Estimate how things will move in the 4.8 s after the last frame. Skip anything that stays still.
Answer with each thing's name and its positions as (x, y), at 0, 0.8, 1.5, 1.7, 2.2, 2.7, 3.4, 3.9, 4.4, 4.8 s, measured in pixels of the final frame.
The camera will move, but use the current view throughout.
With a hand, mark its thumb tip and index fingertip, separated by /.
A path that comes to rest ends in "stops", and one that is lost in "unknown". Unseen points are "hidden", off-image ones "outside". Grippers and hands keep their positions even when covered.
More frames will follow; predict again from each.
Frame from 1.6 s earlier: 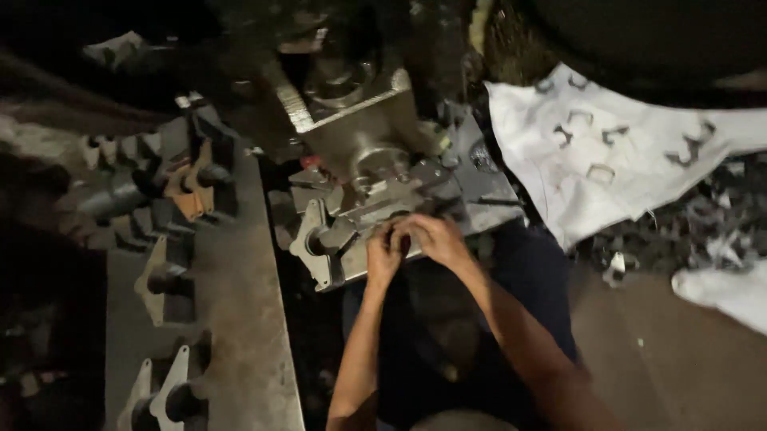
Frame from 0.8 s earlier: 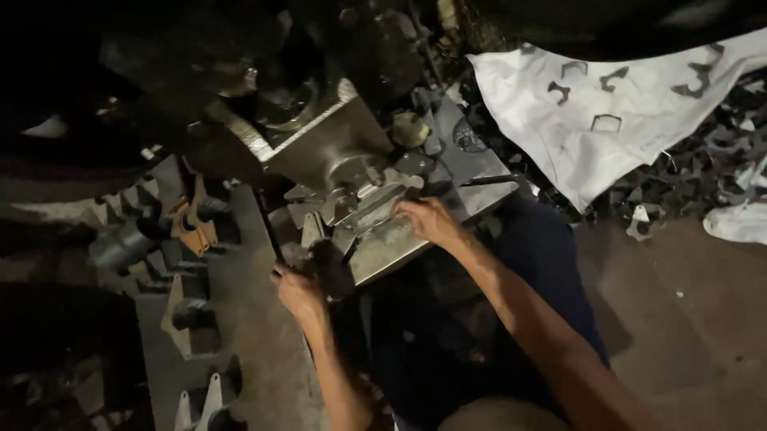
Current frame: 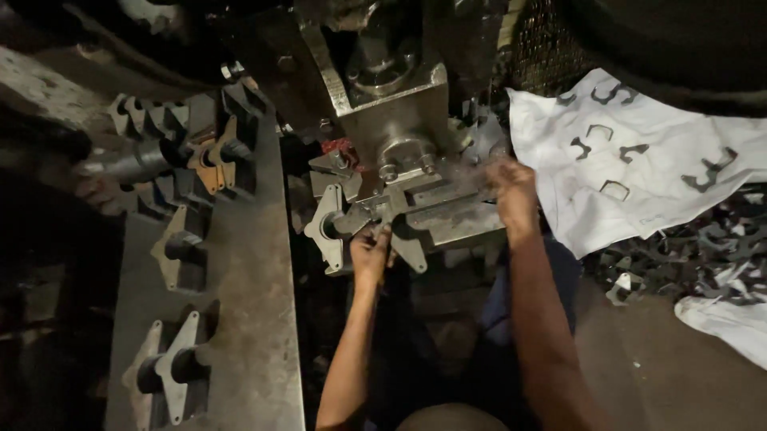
gray notched metal plate: (397, 226) (410, 213) (412, 211) (421, 212) (434, 188) (446, 185) (571, 148) hidden hidden hidden
gray notched metal plate: (322, 227) (322, 227) (322, 227) (322, 227) (322, 227) (336, 208) (399, 228) (403, 229) (421, 222) (415, 228)
left hand: (387, 226)/(387, 234) (403, 231)/(400, 237) (397, 203)/(400, 205) (407, 213)/(409, 209) (383, 239)/(379, 231) (330, 222)/(322, 239) (390, 220)/(391, 230) (393, 218)/(395, 233) (414, 238)/(400, 219) (406, 223)/(410, 223)
right hand: (479, 176)/(474, 171) (427, 216)/(424, 220) (449, 206)/(434, 199) (431, 220)/(425, 219) (439, 214)/(429, 209) (446, 207)/(443, 188) (508, 186)/(483, 194) (424, 237)/(419, 247) (447, 220)/(435, 227) (442, 237)/(435, 239)

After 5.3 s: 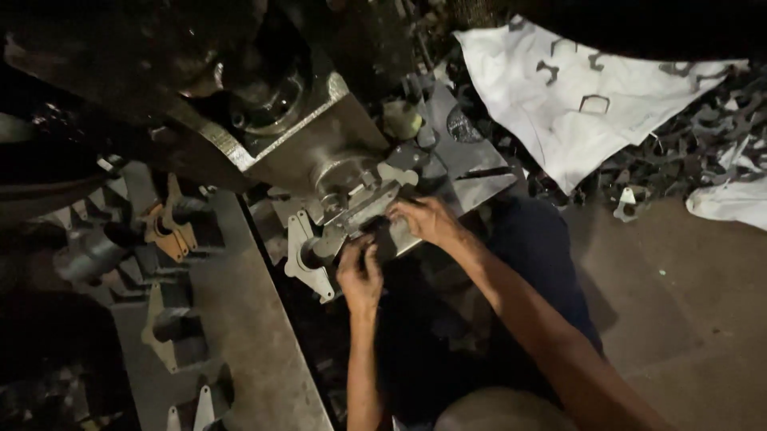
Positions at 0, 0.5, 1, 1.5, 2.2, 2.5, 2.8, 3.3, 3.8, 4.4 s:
gray notched metal plate: (389, 183) (399, 178) (395, 171) (526, 134) hidden hidden hidden hidden hidden hidden
gray notched metal plate: (297, 257) (296, 233) (353, 249) (363, 239) (400, 228) (415, 210) (415, 222) (396, 252) (402, 236) (383, 233)
left hand: (368, 244)/(367, 236) (304, 254)/(295, 267) (336, 253)/(336, 268) (344, 224)/(348, 243) (391, 244)/(378, 237) (406, 220)/(396, 202) (381, 230)/(377, 223) (365, 255)/(365, 251) (368, 247)/(368, 243) (347, 241)/(345, 222)
right hand: (404, 211)/(390, 207) (409, 206)/(394, 194) (413, 188)/(400, 178) (402, 217)/(393, 236) (422, 207)/(404, 198) (430, 186)/(410, 197) (440, 181)/(434, 194) (416, 198)/(411, 234) (443, 194)/(437, 223) (412, 232)/(420, 241)

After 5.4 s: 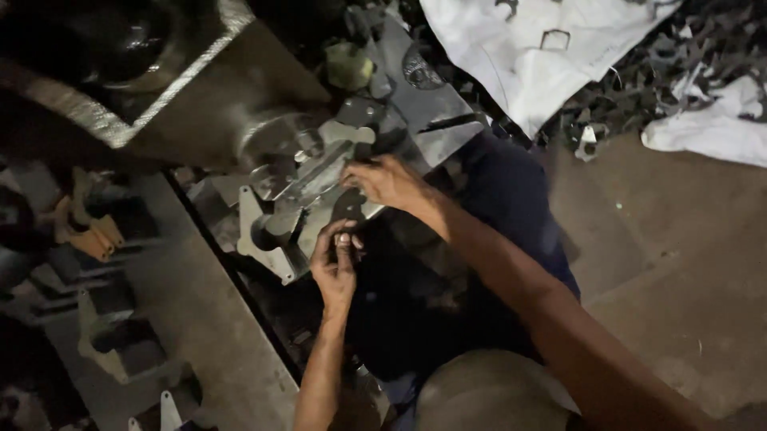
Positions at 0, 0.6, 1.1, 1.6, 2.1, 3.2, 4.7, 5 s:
gray notched metal plate: (346, 192) (342, 141) (352, 146) (420, 93) hidden hidden hidden hidden
gray notched metal plate: (252, 237) (252, 237) (247, 211) (249, 209) (322, 196) (334, 194) (353, 152) (362, 153)
gray notched metal plate: hidden hidden hidden hidden (246, 249) (246, 249) (265, 230) (269, 232)
left hand: (345, 234)/(348, 222) (304, 236)/(302, 228) (250, 223)/(241, 249) (242, 230)/(244, 232) (318, 193)/(325, 212) (334, 225)/(315, 217) (276, 244)/(259, 253) (274, 241)/(273, 264)
right hand: (356, 182)/(343, 175) (360, 183)/(346, 176) (355, 166)/(358, 121) (438, 87)/(416, 101) (353, 208)/(356, 228) (348, 180)/(346, 212) (372, 186)/(354, 188) (373, 175)/(372, 133)

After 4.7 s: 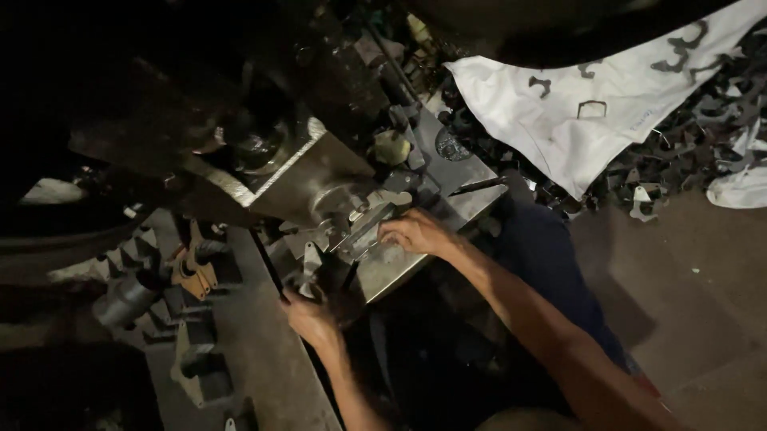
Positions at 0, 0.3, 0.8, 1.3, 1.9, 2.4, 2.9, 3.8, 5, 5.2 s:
gray notched metal plate: (381, 205) (388, 205) (425, 169) hidden hidden hidden hidden hidden hidden hidden
gray notched metal plate: (309, 268) (312, 272) (357, 254) (358, 242) (360, 246) (364, 251) (382, 247) (381, 220) hidden hidden
gray notched metal plate: hidden hidden (295, 291) (295, 291) (295, 291) (295, 291) (295, 291) (295, 291) (356, 315) (367, 304)
left hand: (317, 282)/(302, 290) (316, 282)/(313, 304) (345, 268)/(348, 270) (342, 233)/(351, 244) (370, 264)/(349, 254) (362, 254)/(364, 251) (385, 285)/(386, 276) (347, 293)/(342, 286) (354, 305)/(359, 309) (364, 293)/(372, 298)
right hand: (396, 233)/(381, 234) (396, 224)/(397, 191) (430, 168)/(421, 169) (377, 242)/(374, 251) (394, 213)/(380, 244) (387, 256)/(382, 260) (402, 251)/(386, 246) (396, 248)/(379, 240) (418, 220)/(418, 218) (416, 226)/(418, 237)

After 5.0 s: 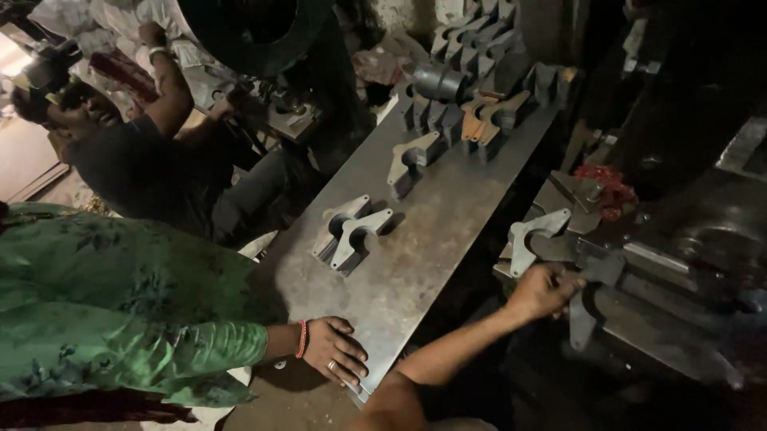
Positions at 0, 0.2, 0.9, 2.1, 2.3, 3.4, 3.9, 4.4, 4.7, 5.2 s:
gray notched metal plate: (588, 293) (599, 299) (637, 348) (639, 297) (633, 296) (686, 310) (709, 313) (745, 322) (756, 340) hidden
gray notched metal plate: (526, 235) (526, 235) (526, 235) (526, 235) (526, 235) (526, 235) (559, 244) (552, 230) (570, 240) (632, 293)
left hand: (582, 283)/(573, 288) (593, 287)/(585, 296) (625, 339)/(629, 335) (603, 342)/(604, 343) (601, 331)/(602, 327) (624, 306)/(628, 297) (540, 256)/(524, 244) (528, 237)/(514, 242) (561, 259)/(551, 250) (633, 277)/(610, 287)
right hand: (688, 313)/(678, 308) (673, 312)/(646, 313) (620, 371)/(592, 370) (646, 316)/(629, 323) (645, 310)/(625, 316) (662, 331)/(664, 312) (664, 345)/(668, 322) (703, 338)/(735, 325) (757, 362)/(753, 357) (638, 322)/(615, 327)

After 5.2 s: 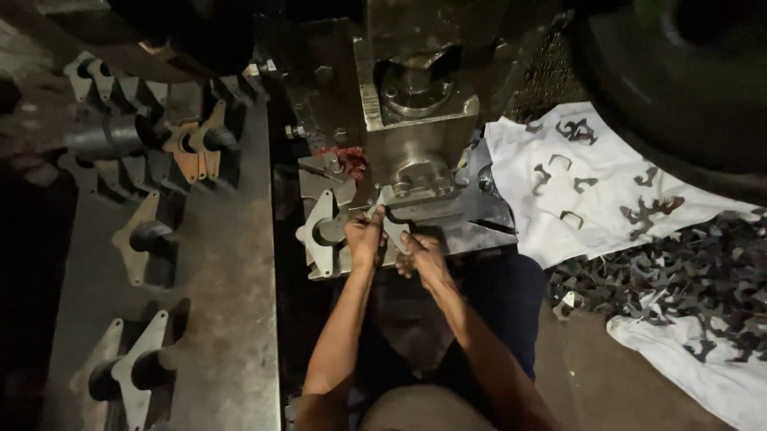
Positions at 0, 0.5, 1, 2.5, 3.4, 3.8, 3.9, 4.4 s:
gray notched metal plate: (387, 220) (394, 223) (398, 222) (430, 198) (521, 206) hidden hidden hidden
left hand: (381, 208)/(375, 226) (386, 245)/(375, 237) (379, 217)/(380, 219) (323, 246)/(315, 252) (296, 238)/(284, 247) (298, 231)/(291, 240) (302, 235)/(295, 242) (293, 229)/(294, 237)
right hand: (405, 236)/(398, 249) (422, 216)/(397, 237) (435, 226)/(423, 218) (442, 220)/(437, 201) (528, 201)/(527, 198) (457, 243)/(463, 234) (410, 271)/(413, 260) (362, 279)/(353, 283)

